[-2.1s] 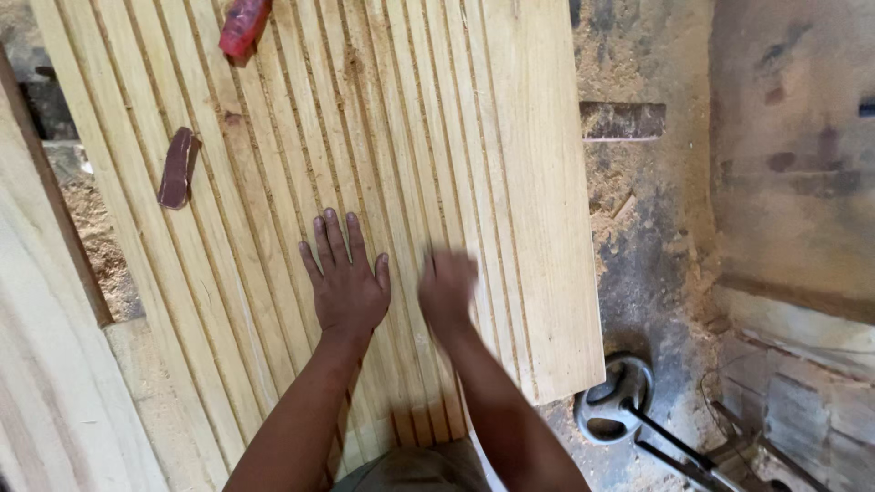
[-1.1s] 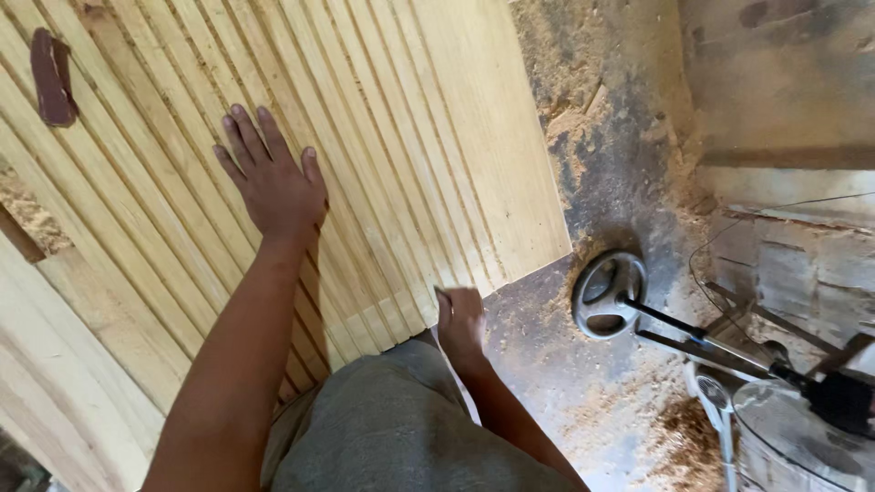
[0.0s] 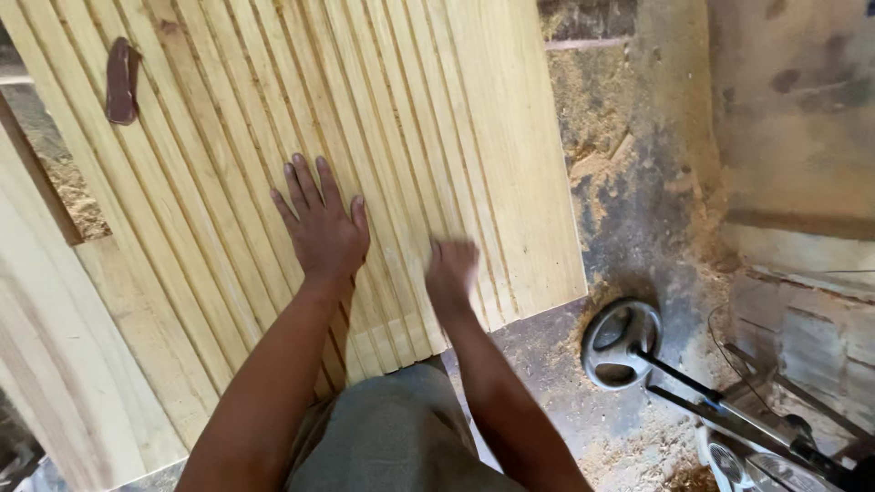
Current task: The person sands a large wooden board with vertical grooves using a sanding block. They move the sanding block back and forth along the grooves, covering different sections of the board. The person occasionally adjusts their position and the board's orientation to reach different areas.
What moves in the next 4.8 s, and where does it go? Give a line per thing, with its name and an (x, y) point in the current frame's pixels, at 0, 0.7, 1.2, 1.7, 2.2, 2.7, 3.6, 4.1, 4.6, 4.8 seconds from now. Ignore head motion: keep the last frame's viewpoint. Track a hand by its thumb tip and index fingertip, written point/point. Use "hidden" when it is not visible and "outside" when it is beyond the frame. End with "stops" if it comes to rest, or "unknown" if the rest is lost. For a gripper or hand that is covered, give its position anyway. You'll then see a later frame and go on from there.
small folded brown sandpaper: (436, 247) (407, 140) (395, 55) outside (415, 110) outside (437, 77) (416, 83) (414, 89) (405, 84)
left hand: (358, 197)/(316, 159) (362, 193)/(322, 155) (364, 195)/(326, 155) (365, 187)/(326, 148) (362, 184)/(326, 145) (363, 191)/(326, 151) (361, 172)/(324, 128) (331, 65)/(287, 18) (332, 63)/(290, 14) (333, 61)/(290, 12)
right hand: (435, 241)/(435, 239) (413, 150)/(409, 146) (396, 67)/(396, 70) outside (409, 104)/(409, 109) outside (446, 50)/(439, 61) (413, 88)/(417, 82) (403, 89)/(406, 82) (402, 78)/(403, 71)

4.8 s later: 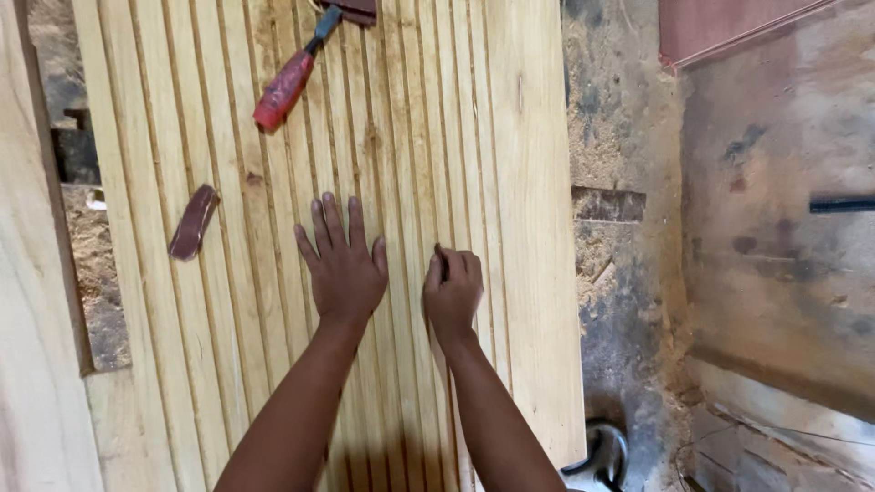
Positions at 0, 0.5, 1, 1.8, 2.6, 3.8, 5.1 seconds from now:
small folded brown sandpaper: (442, 258) (433, 187) (430, 184) (431, 174) (441, 214) (445, 237) (442, 296)
right hand: (439, 252)/(441, 247) (430, 192)/(430, 184) (427, 181)/(428, 176) (427, 175)/(429, 171) (436, 211)/(435, 204) (441, 232)/(439, 228) (436, 290)/(435, 291)

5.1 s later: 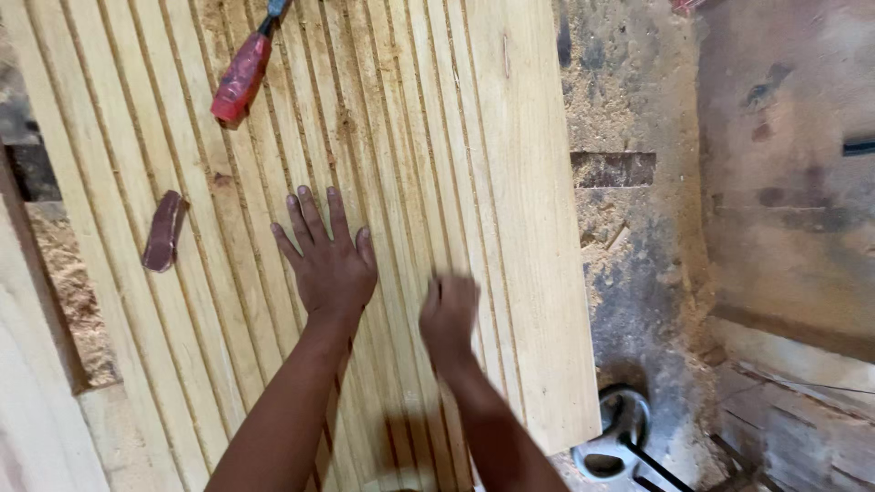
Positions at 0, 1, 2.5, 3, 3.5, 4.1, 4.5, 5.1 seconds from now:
small folded brown sandpaper: (437, 283) (421, 225) (454, 347) (458, 365) (459, 375) (455, 374) (463, 406) (473, 462)
left hand: (366, 227)/(330, 187) (366, 227)/(328, 187) (369, 237)/(331, 197) (367, 248)/(330, 211) (401, 332)/(366, 298) (397, 336)/(362, 303) (399, 340)/(362, 306) (398, 343)/(362, 311)
right hand: (431, 278)/(430, 278) (417, 226)/(417, 221) (453, 344)/(451, 337) (458, 368)/(456, 363) (454, 369)/(454, 364) (451, 368)/(451, 366) (460, 404)/(460, 400) (467, 457)/(469, 451)

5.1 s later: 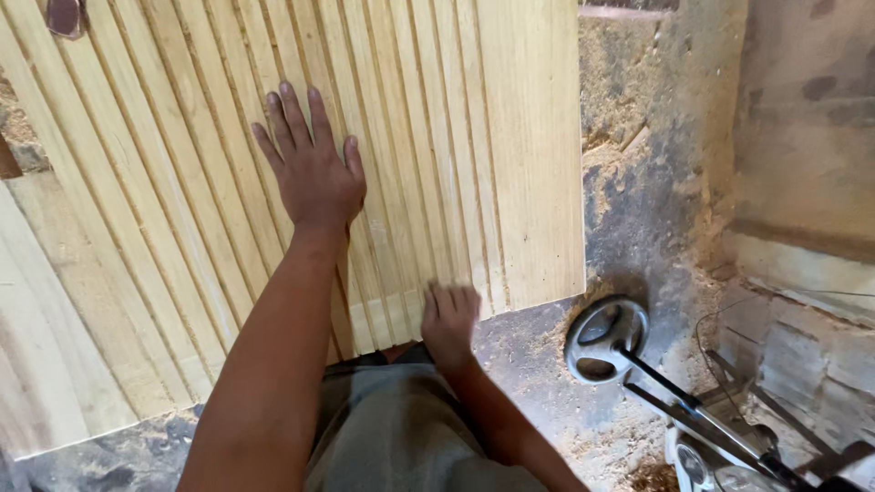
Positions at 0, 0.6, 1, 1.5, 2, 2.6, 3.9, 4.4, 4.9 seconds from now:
small folded brown sandpaper: (432, 292) (429, 277) (436, 288) (444, 315) (455, 305) (444, 264) (448, 293) (452, 308) (451, 305)
left hand: (351, 143)/(309, 96) (353, 146)/(311, 99) (355, 149)/(313, 104) (355, 144)/(313, 99) (371, 194)/(325, 151) (380, 207)/(335, 169) stops
right hand: (427, 288)/(429, 281) (426, 276)/(428, 268) (428, 280)/(431, 278) (438, 314)/(439, 308) (451, 292)/(448, 294) (444, 281)/(444, 280) (442, 288)/(444, 287) stops

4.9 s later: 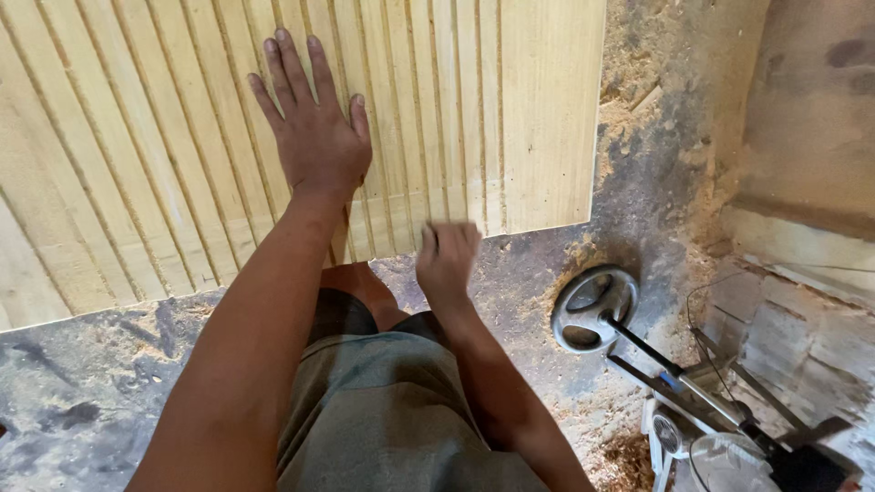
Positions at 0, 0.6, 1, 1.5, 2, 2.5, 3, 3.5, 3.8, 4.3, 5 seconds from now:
small folded brown sandpaper: (432, 234) (430, 198) (432, 187) (424, 154) (426, 54) outside outside outside outside outside (458, 261)
left hand: (357, 99)/(306, 41) (360, 101)/(309, 43) (360, 101)/(309, 43) (364, 113)/(314, 55) (371, 101)/(322, 41) (371, 99)/(322, 37) outside outside outside outside (358, 61)/outside
right hand: (425, 221)/(426, 220) (425, 214)/(428, 216) (428, 198)/(433, 203) (417, 162)/(422, 161) (421, 63)/(423, 68) outside outside outside outside outside (453, 258)/(456, 255)

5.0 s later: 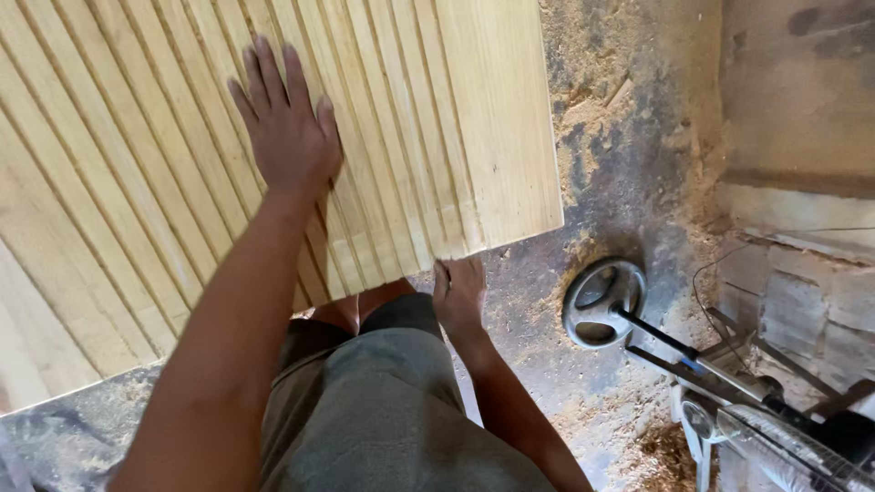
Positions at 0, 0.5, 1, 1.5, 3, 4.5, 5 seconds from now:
small folded brown sandpaper: (443, 271) (424, 201) (431, 217) (435, 238) (436, 201) (395, 222) (405, 246)
left hand: (324, 101)/(284, 47) (348, 149)/(310, 100) (354, 154)/(315, 104) (355, 148)/(314, 99) (358, 147)/(317, 96) (403, 234)/(394, 233) (404, 247)/(404, 254)
right hand: (438, 268)/(440, 266) (422, 205)/(425, 208) (425, 220)/(427, 218) (429, 230)/(432, 232) (433, 217)/(435, 217) (408, 132)/(418, 95) (407, 134)/(421, 99)

